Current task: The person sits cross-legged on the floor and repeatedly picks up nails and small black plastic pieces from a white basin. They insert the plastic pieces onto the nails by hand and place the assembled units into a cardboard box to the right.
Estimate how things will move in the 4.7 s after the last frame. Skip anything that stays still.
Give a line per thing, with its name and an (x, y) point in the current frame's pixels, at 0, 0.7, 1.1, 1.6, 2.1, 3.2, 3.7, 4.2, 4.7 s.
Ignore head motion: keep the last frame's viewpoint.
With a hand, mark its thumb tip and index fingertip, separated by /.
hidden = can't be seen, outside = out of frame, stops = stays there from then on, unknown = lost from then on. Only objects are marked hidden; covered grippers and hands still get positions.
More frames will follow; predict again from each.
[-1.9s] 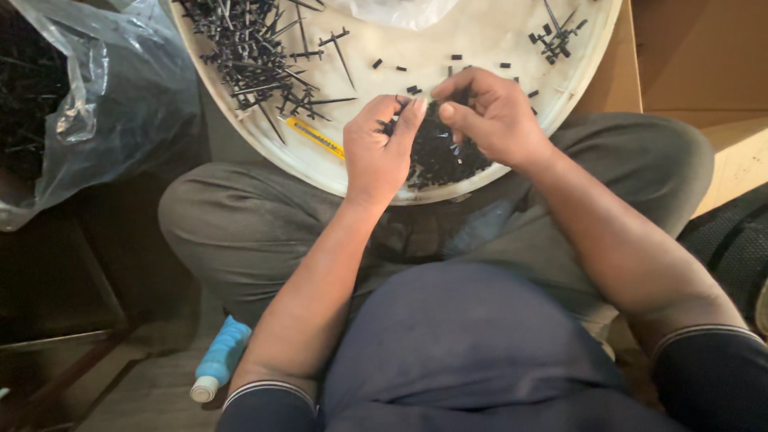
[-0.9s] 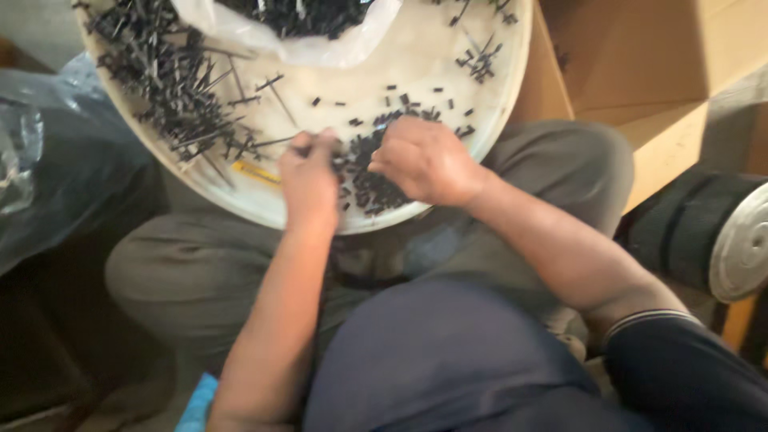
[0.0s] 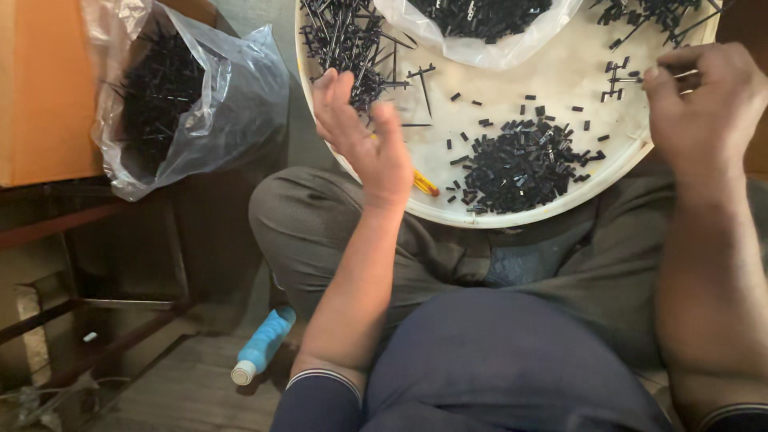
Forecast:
black plastic stem with small pieces: (672, 77) (537, 142) (525, 137) (509, 143) (519, 146) (475, 138) (532, 162) (506, 154) (461, 145)
left hand: (388, 106)/(351, 82) (542, 192)/(540, 155) (515, 146)/(511, 139) (509, 154)/(505, 131) (514, 153)/(508, 149) (487, 127)/(468, 151) (525, 159)/(511, 160) (499, 141)/(484, 150) (460, 130)/(451, 139)
right hand: (660, 92)/(666, 81) (550, 135)/(555, 132) (541, 137)/(528, 142) (540, 139)/(544, 137) (525, 139)/(529, 144) (550, 134)/(549, 125) (534, 126)/(534, 138) (501, 165)/(511, 162) (569, 151)/(565, 134)

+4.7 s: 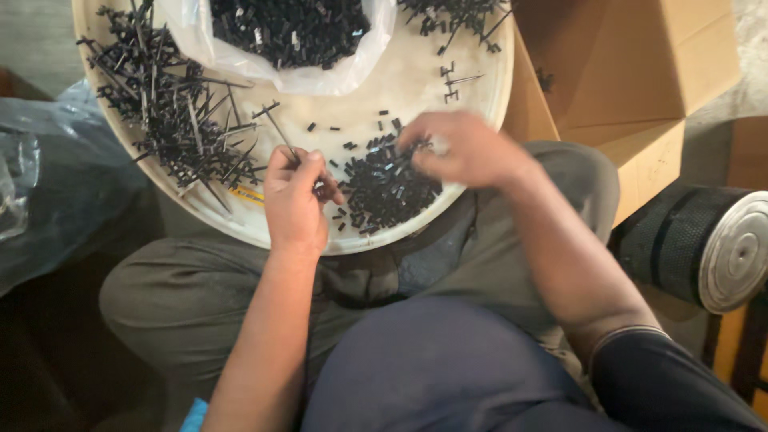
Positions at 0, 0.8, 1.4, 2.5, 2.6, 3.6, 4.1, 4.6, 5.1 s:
black plastic stem with small pieces: (454, 82) (350, 157) (366, 155) (312, 157) (297, 154) (353, 173) (345, 167) (306, 192) (298, 206)
left hand: (314, 151)/(308, 163) (353, 160)/(343, 149) (367, 166)/(358, 163) (335, 146)/(338, 160) (329, 143)/(334, 158) (333, 170)/(324, 182) (327, 165)/(316, 177) (288, 168)/(283, 165) (307, 177)/(311, 180)
right hand: (421, 145)/(413, 129) (378, 160)/(372, 154) (381, 129)/(388, 136) (380, 160)/(389, 155) (391, 144)/(396, 145) (340, 146)/(339, 155) (339, 181)/(345, 175) (394, 139)/(396, 130) (417, 42)/outside

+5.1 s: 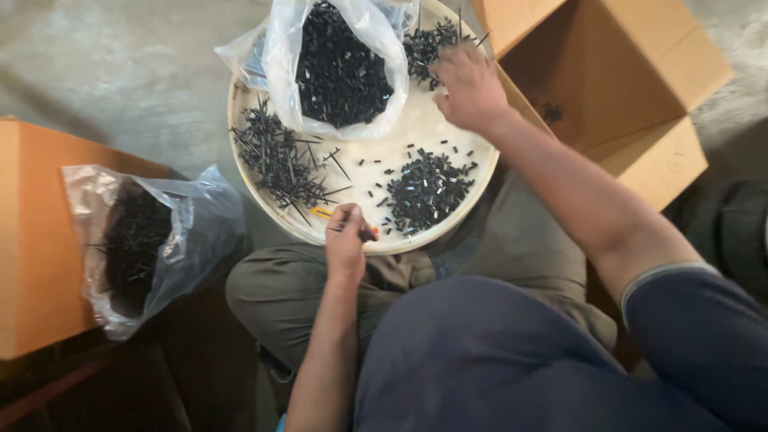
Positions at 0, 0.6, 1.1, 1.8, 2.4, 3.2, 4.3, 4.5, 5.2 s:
clump of black plastic stems with pieces: (439, 60) (447, 93) (464, 149) (469, 131) stops
black plastic stem with small pieces: hidden hidden hidden hidden hidden (419, 217) (436, 210) (424, 216) (393, 216)
left hand: (358, 209)/(361, 211) (359, 216)/(365, 219) (362, 221)/(366, 218) (435, 205)/(418, 183) (403, 192)/(416, 202) (419, 205)/(423, 219) (437, 214)/(432, 209) (428, 209)/(423, 203) (406, 203)/(402, 212)
right hand: (434, 102)/(432, 71) (445, 135)/(436, 130) (465, 159)/(469, 133) (439, 174)/(441, 145) (432, 194)/(435, 169) (439, 235)/(427, 237) (445, 182)/(443, 191) (446, 190)/(440, 195) (447, 194)/(439, 190)

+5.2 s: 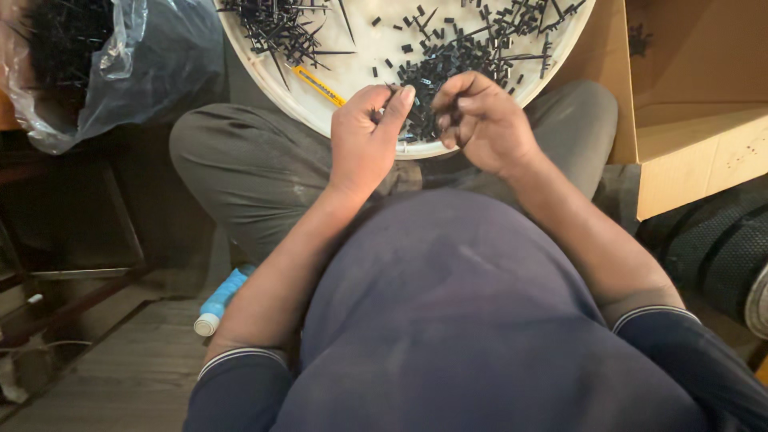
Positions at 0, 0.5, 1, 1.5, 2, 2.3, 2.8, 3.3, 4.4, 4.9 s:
black plastic stem with small pieces: (386, 106) (441, 120) (414, 126) (378, 101) hidden hidden hidden hidden hidden hidden
black plastic stem with small pieces: (422, 24) (422, 24) (422, 24) (422, 24) (426, 15) (432, 54) (440, 112) (423, 103) (430, 112) (423, 123)
left hand: (409, 93)/(400, 105) (442, 113)/(431, 109) (411, 112)/(401, 122) (376, 75)/(379, 78) (436, 24)/(428, 14) (443, 50)/(435, 52) (453, 100)/(445, 94) (436, 89)/(423, 86) (450, 105)/(432, 109) (435, 110)/(422, 112)
right hand: (466, 98)/(457, 89) (458, 81)/(461, 100) (424, 133)/(434, 133) (485, 93)/(480, 90) (489, 108)/(476, 115) (480, 94)/(475, 90) (453, 70)/(455, 87) (458, 83)/(453, 93) (444, 90)/(450, 106) (433, 110)/(434, 118)

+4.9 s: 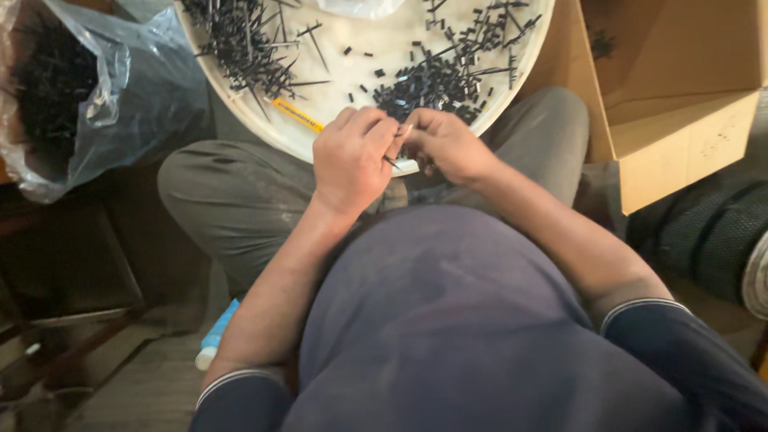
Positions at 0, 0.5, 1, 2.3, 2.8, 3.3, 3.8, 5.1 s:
black plastic stem with small pieces: (396, 144) (325, 127) (336, 137) hidden hidden hidden hidden hidden
black plastic stem with small pieces: (503, 70) (503, 70) (486, 60) (402, 123) (388, 136) (351, 117) (382, 110) hidden
left hand: (403, 131)/(391, 135) (314, 102)/(320, 108) (350, 115)/(355, 115) (401, 126)/(393, 125) (399, 123)/(392, 113) (378, 102)/(370, 133) (388, 105)/(379, 108) (397, 122)/(391, 119)
right hand: (405, 131)/(407, 138) (442, 103)/(438, 101) (468, 58)/(482, 58) (415, 129)/(415, 117) (432, 104)/(424, 112) (400, 141)/(415, 138) (406, 111)/(414, 108) (408, 115)/(411, 113)

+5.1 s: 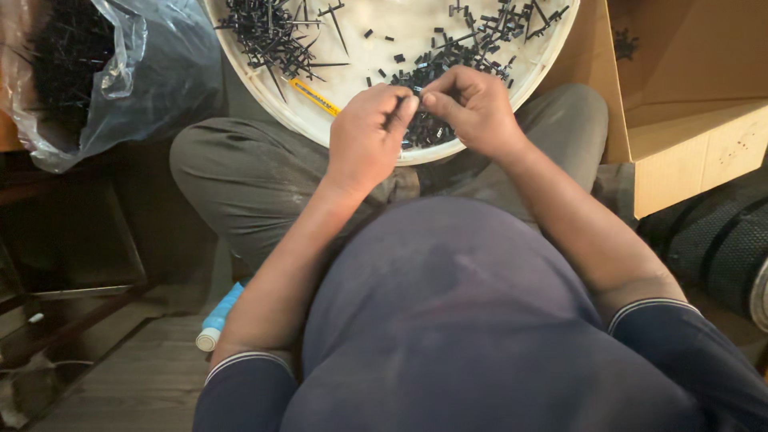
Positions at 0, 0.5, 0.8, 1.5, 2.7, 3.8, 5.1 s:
black plastic stem with small pieces: hidden hidden hidden (474, 44) (430, 101) (377, 101) (384, 117)
left hand: (417, 101)/(412, 98) (412, 111)/(410, 100) (384, 102)/(389, 113) (273, 10)/outside (425, 105)/(418, 104) (394, 92)/(389, 121) (386, 101)/(376, 122)
right hand: (427, 97)/(430, 95) (431, 102)/(428, 108) (407, 136)/(419, 133) (454, 61)/(463, 47) (441, 112)/(442, 108) (438, 107)/(445, 106) (413, 133)/(421, 132)

